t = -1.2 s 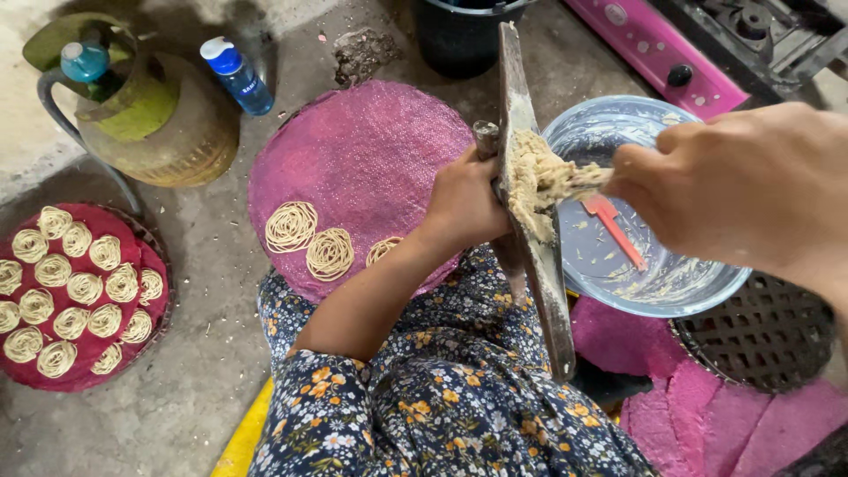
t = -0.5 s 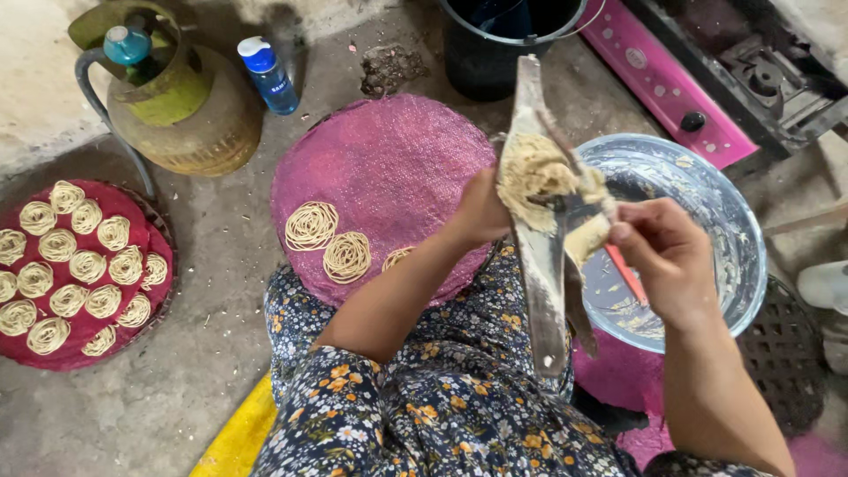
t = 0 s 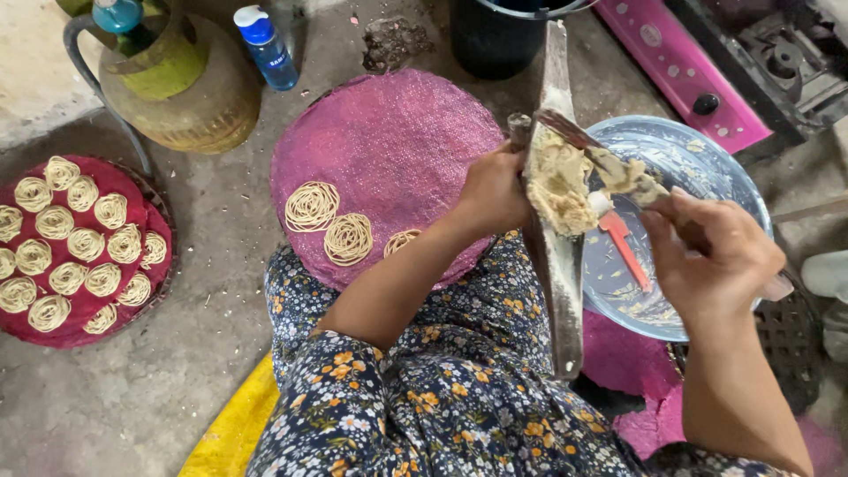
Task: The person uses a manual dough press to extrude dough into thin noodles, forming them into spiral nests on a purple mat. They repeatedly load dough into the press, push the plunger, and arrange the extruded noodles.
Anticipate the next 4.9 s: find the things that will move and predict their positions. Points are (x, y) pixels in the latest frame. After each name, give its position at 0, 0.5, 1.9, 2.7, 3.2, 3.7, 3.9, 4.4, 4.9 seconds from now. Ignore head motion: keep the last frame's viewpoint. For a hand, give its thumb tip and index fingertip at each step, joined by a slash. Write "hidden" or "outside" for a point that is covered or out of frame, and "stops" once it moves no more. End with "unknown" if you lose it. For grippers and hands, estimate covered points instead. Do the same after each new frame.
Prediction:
metal dough press body with long handles: (556, 196) (547, 199) (539, 194) (432, 119) (414, 168) (389, 172) (469, 227) (395, 192) (300, 157)
white press plunger with metal handles: (533, 252) (582, 240) (553, 264) (526, 249) (485, 294) (553, 182) (561, 171) (528, 142) (501, 245)
dough-covered spoon with wooden handle: (643, 189) (642, 182) (659, 229) (613, 225) (577, 295) (586, 277) (567, 276) (664, 245) (626, 296)
left hand: (537, 186)/(532, 169) (538, 197)/(537, 179) (543, 213)/(556, 185) (456, 173)/(480, 149) (415, 211)/(436, 191) (464, 197)/(468, 158) (507, 244)/(518, 185) (454, 190)/(447, 141) (367, 201)/(365, 151)
right hand: (656, 218)/(676, 207) (642, 198)/(660, 192) (662, 252)/(670, 239) (621, 241)/(631, 224) (585, 306)/(589, 291) (603, 303)/(602, 294) (582, 301)/(582, 295) (659, 268)/(669, 264) (571, 243)/(528, 229)

